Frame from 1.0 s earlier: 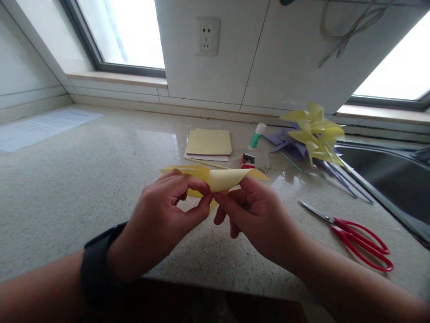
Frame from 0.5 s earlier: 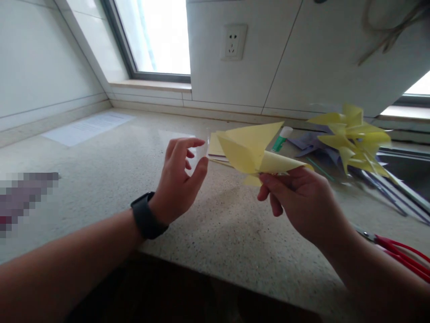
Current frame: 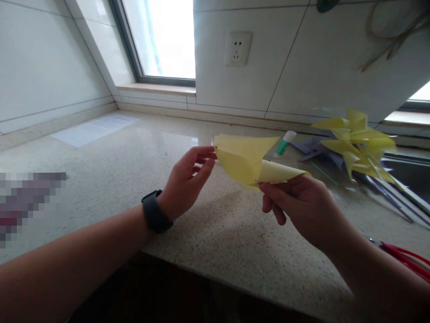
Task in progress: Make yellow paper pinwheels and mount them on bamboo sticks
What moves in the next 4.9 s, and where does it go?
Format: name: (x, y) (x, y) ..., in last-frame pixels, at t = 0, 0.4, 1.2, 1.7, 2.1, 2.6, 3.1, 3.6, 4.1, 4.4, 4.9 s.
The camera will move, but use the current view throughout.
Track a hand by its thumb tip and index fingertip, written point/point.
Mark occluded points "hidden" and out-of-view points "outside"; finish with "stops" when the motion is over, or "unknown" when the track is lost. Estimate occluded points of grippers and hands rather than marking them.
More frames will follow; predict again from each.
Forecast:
yellow paper pinwheel: (254, 164) (253, 166) (254, 168) (250, 172) (254, 183) (255, 182) (256, 179) (263, 174) (260, 169) (262, 170) (262, 179)
left hand: (213, 162)/(216, 152) (219, 163)/(223, 162) (210, 150)/(217, 157) (218, 160)/(222, 153) (221, 164)/(226, 156) (227, 167)/(231, 156) (224, 165)/(229, 155) (230, 169)/(230, 159) (229, 155)/(233, 150) (236, 173)/(241, 155) (251, 193)/(258, 162)
right hand: (258, 186)/(261, 197) (257, 185)/(255, 185) (265, 189)/(259, 190) (265, 195)/(258, 197) (273, 202)/(271, 208) (271, 198)/(271, 208) (269, 197)/(271, 204) (269, 188)/(270, 193) (263, 193)/(264, 198) (269, 193)/(265, 197) (274, 204)/(267, 204)

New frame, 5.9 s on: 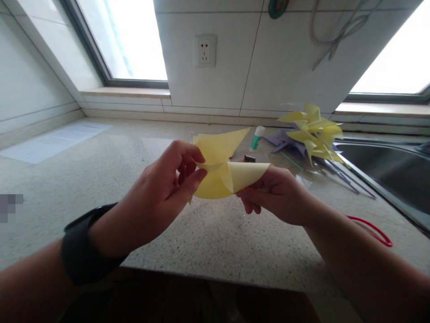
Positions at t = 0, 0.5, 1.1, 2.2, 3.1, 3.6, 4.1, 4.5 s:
left hand: (202, 177)/(207, 166) (209, 188)/(216, 183) (196, 182)/(208, 177) (193, 174)/(190, 175) (203, 179)/(207, 174) (216, 179)/(216, 179) (218, 185)/(223, 187) (219, 185)/(223, 187)
right hand: (237, 194)/(236, 197) (238, 195)/(236, 194) (238, 192)/(239, 193) (233, 185)/(230, 184) (232, 183)/(227, 179) (229, 183)/(226, 182) (226, 188)/(224, 183) (226, 189)/(224, 181)

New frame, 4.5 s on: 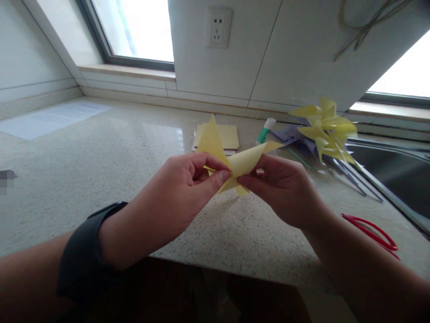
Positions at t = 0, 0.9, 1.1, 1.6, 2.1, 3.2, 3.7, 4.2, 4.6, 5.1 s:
yellow paper pinwheel: (231, 165) (238, 170) (238, 171) (237, 169) (232, 163) (239, 166) (253, 160) (242, 157) (230, 170) (225, 183)
left hand: (229, 175)/(233, 178) (237, 176)/(240, 180) (238, 177)/(241, 181) (241, 178)/(242, 180) (237, 184)/(231, 182) (228, 187)/(221, 195) (221, 223)/(239, 223) (209, 192)/(208, 200) (211, 191)/(214, 158) (222, 201)/(229, 172)
right hand: (237, 180)/(234, 171) (244, 186)/(244, 177) (245, 186)/(246, 176) (243, 184)/(252, 171) (241, 183)/(253, 177) (246, 188)/(245, 188) (264, 179)/(275, 159) (258, 178)/(270, 156) (249, 184)/(253, 167) (241, 186)/(239, 172)

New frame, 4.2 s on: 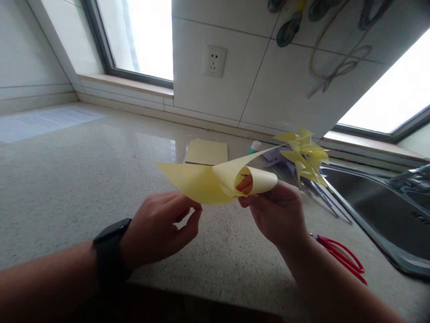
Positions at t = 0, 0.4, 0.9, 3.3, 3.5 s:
yellow paper pinwheel: (225, 180) (214, 191) (208, 204) (255, 237) (255, 236)
left hand: (194, 211)/(191, 219) (196, 209)/(201, 178) (204, 221)/(212, 193) (222, 311)/(247, 255) (221, 311)/(245, 256)
right hand: (238, 200)/(248, 181) (230, 205)/(234, 191) (222, 208)/(221, 195) (242, 253)/(244, 230) (267, 241)/(250, 235)

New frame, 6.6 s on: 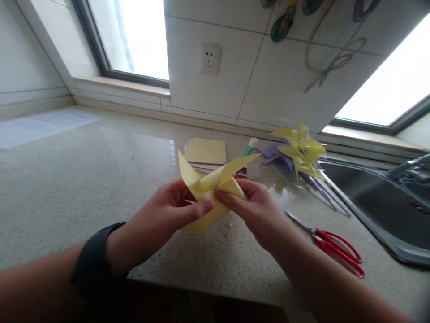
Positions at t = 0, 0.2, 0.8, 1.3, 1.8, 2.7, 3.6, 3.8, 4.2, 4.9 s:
yellow paper pinwheel: (212, 190) (207, 194) (206, 196) (207, 196) (209, 200) (217, 189) (210, 197) (209, 197) (210, 198) (227, 208)
left hand: (216, 205)/(219, 187) (213, 203)/(216, 189) (211, 203)/(214, 191) (214, 203)/(216, 194) (217, 207)/(219, 195) (206, 192)/(212, 193) (212, 202)/(215, 199) (212, 201)/(215, 199) (215, 207)/(216, 205) (205, 207)/(204, 197)
right hand: (214, 192)/(210, 189) (210, 196)/(206, 194) (207, 201)/(203, 196) (208, 207)/(206, 200) (209, 207)/(207, 202) (220, 190)/(215, 189) (220, 190)/(216, 198) (218, 193)/(213, 197) (207, 205)/(204, 197) (229, 205)/(228, 203)

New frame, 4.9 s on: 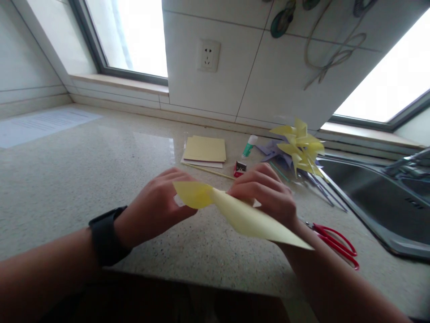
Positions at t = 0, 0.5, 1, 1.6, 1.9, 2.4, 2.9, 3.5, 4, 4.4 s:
yellow paper pinwheel: (227, 205) (221, 211) (296, 147) (286, 179) (287, 187) (295, 187) (286, 190) (285, 187) (287, 192) (294, 198)
thin yellow bamboo stick: (209, 171) (209, 171) (209, 171) (209, 171) (209, 171) (222, 166) (204, 162) (197, 161) (199, 157) (208, 144)
left hand: (205, 203)/(204, 194) (190, 190)/(194, 189) (189, 191)/(193, 192) (219, 191)/(226, 188) (235, 178)/(235, 180) (231, 169)/(232, 169) (216, 135)/(216, 138) (201, 134)/(201, 137) (211, 131)/(209, 133) (223, 141)/(222, 138)
right hand: (229, 202)/(228, 200) (237, 213)/(227, 213) (300, 153)/(301, 149) (294, 173)/(291, 173) (299, 183)/(294, 184) (312, 183)/(300, 185) (300, 188)/(292, 185) (300, 188)/(288, 183) (302, 188)/(292, 185) (311, 194)/(298, 194)

